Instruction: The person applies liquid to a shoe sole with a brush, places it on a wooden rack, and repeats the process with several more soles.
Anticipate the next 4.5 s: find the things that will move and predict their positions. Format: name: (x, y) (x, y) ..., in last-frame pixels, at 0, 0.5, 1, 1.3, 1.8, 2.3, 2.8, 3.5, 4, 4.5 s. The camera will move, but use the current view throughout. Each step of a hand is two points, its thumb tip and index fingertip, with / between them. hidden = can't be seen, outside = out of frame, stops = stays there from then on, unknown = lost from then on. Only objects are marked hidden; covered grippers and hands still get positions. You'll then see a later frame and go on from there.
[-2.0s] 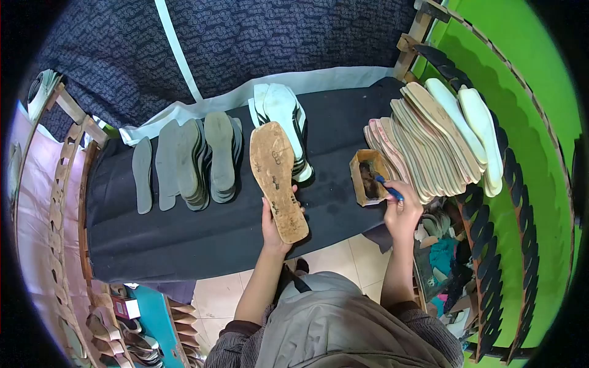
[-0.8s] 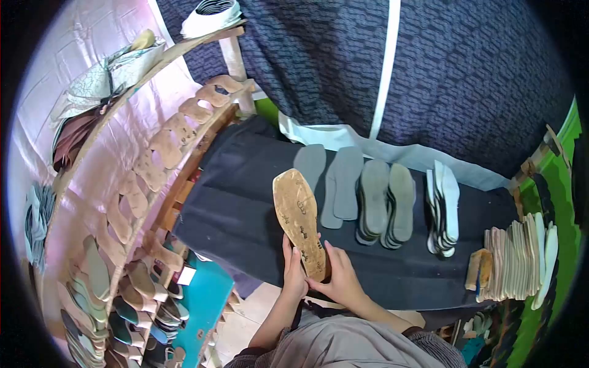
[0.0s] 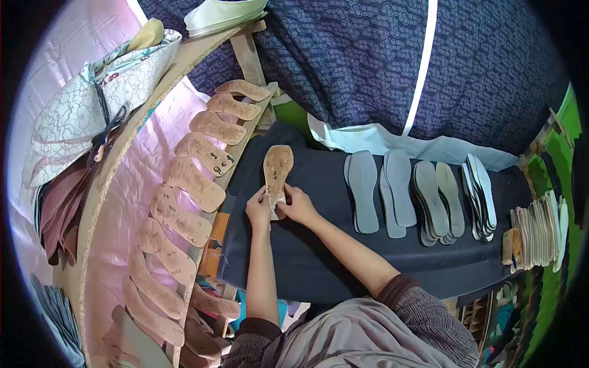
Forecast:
blue-handled brush: (514, 258) (514, 258) (514, 258) (514, 258) (514, 258) (514, 258) (521, 254) (524, 234) (521, 243) (516, 249)
gray and tan insole: (364, 191) (364, 191) (364, 191) (363, 184) (374, 182) (505, 241) (497, 244) (494, 246) (498, 244) (488, 244)
left hand: (265, 194)/(266, 186) (257, 189)/(256, 184) (330, 205)/(324, 196) (380, 221)/(360, 200) (388, 222)/(362, 195) (501, 272)/(512, 262) (492, 245)/(506, 258) (497, 251)/(495, 252) (499, 253)/(498, 252) (490, 250)/(489, 250)
right hand: (278, 204)/(284, 180) (266, 200)/(275, 179) (344, 212)/(350, 194) (389, 230)/(397, 216) (450, 251)/(456, 237) (520, 272)/(532, 256) (523, 263)/(528, 254) (524, 249)/(530, 242) (524, 259)/(529, 253) (519, 263)/(524, 259)

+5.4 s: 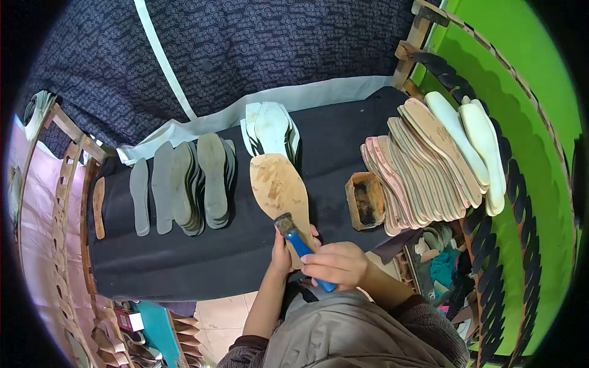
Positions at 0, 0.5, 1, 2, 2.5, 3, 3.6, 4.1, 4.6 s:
blue-handled brush: (302, 248) (303, 246) (307, 250) (320, 258) (306, 275) (306, 239) (311, 220) (311, 232) (326, 232)
gray and tan insole: (285, 208) (277, 208) (260, 209) (250, 214) (252, 211) (270, 210) (277, 210) (281, 209) (288, 209)
left hand: (269, 223)/(311, 223) (269, 225)/(302, 218) (258, 227)/(291, 210) (247, 230)/(273, 210) (247, 228)/(276, 212) (257, 224)/(279, 203) (266, 225)/(293, 207) (268, 225)/(301, 213) (279, 226)/(308, 216)
right hand: (316, 274)/(308, 269) (314, 268)/(306, 262) (314, 275)/(309, 266) (325, 272)/(323, 262) (315, 287)/(308, 282) (314, 260)/(306, 249) (318, 241)/(313, 231) (320, 247)/(316, 237) (330, 240)/(331, 226)

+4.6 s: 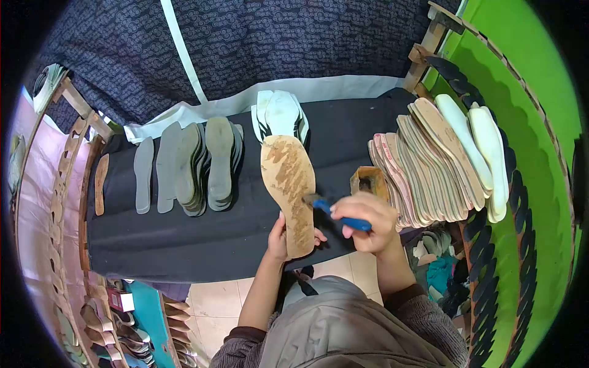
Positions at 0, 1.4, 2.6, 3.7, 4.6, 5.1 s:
blue-handled brush: (333, 211) (304, 215) (369, 212) (366, 216) stops
gray and tan insole: (292, 195) (304, 194) (286, 195) (108, 188) (112, 179) (113, 179)
left hand: (281, 212)/(311, 204) (282, 214)/(299, 203) (271, 210)/(298, 195) (120, 228)/(100, 211) (118, 210)/(104, 194) (115, 215)/(104, 201)
right hand: (334, 224)/(336, 211) (317, 235)/(307, 225) (371, 228)/(367, 214) (111, 202)/(115, 197) (110, 187)/(115, 177) (137, 194)/(142, 172)

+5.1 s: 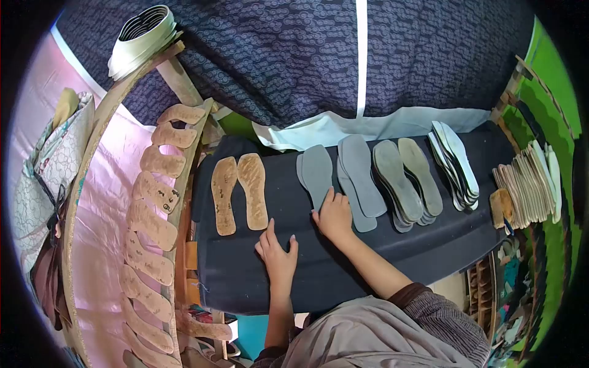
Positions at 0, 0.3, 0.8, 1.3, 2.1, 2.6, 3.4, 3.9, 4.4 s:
blue-handled brush: (507, 222) (507, 222) (507, 222) (507, 222) (522, 214) (509, 202) (507, 212) (501, 228) (505, 223)
gray and tan insole: (318, 178) (321, 183) (365, 218) (470, 216) (479, 218) (479, 219) (476, 217) stops
left hand: (291, 239)/(271, 221) (303, 243)/(287, 226) (375, 221)/(369, 202) (474, 215)/(483, 212) (474, 214)/(488, 211) (476, 214)/(480, 213) (471, 215)/(482, 211) (469, 215)/(479, 205) (472, 214)/(483, 206)
right hand: (318, 211)/(334, 186) (321, 212)/(338, 191) (401, 235)/(383, 235) (520, 231)/(529, 216) (521, 221)/(525, 211) (507, 221)/(510, 211) (508, 232)/(511, 223) (504, 236)/(508, 231) (508, 230)/(512, 221)

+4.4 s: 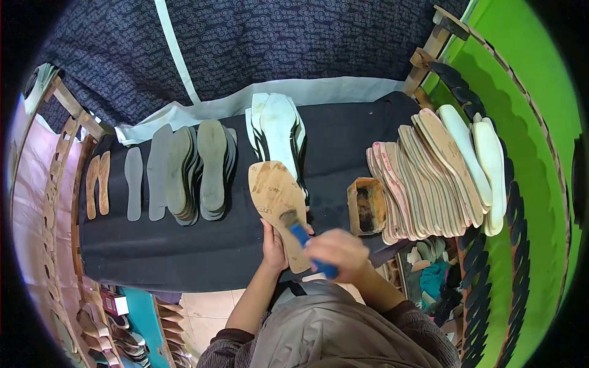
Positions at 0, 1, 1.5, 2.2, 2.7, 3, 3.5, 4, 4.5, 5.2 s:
blue-handled brush: (305, 241) (314, 241) (316, 249) (311, 273) (307, 266) (300, 250) (282, 253) (277, 229) (299, 215) (303, 214)
gray and tan insole: (282, 214) (268, 211) (261, 211) (257, 212) (266, 212) (273, 211) (281, 213) (288, 215) (286, 221) (277, 219)
left hand: (259, 216)/(299, 205) (246, 218)/(273, 196) (240, 219)/(267, 195) (233, 221)/(257, 196) (243, 219)/(268, 196) (250, 219)/(277, 200) (269, 223)/(296, 210) (272, 228)/(296, 217) (267, 229)/(296, 215) (257, 224)/(288, 209)
right hand: (317, 254)/(312, 243) (315, 265)/(310, 256) (320, 270)/(314, 260) (322, 284)/(315, 275) (315, 274)/(310, 267) (308, 259)/(303, 252) (294, 264)/(280, 260) (287, 254)/(277, 249) (296, 241)/(293, 229) (299, 247)/(295, 236)

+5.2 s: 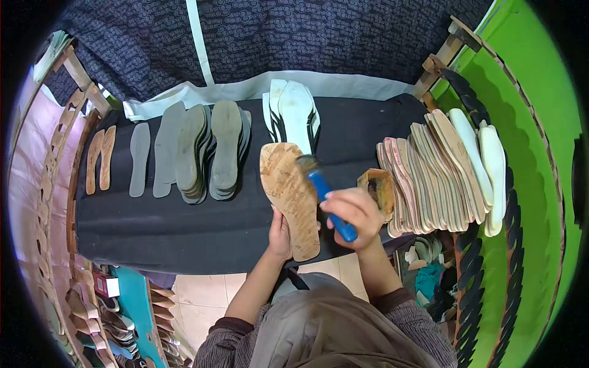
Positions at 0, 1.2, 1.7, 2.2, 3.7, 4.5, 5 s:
blue-handled brush: (325, 193) (374, 213) stops
gray and tan insole: (293, 200) (291, 201) (222, 205) (112, 199) (120, 153) stops
gray and tan insole: (140, 159) (140, 159) (140, 159) (140, 159) (140, 159) (175, 160) (312, 183)
left hand: (270, 205)/(301, 192) (271, 201)/(297, 187) (201, 216)/(207, 195) (103, 210)/(105, 197) (116, 180)/(104, 165) (149, 163)/(163, 150) (300, 188)/(317, 175)
right hand: (321, 225)/(320, 212) (384, 228)/(377, 213) (256, 256)/(265, 209) (117, 225)/(125, 207) (130, 174)/(136, 153) (171, 192)/(167, 185) (378, 234)/(394, 212)

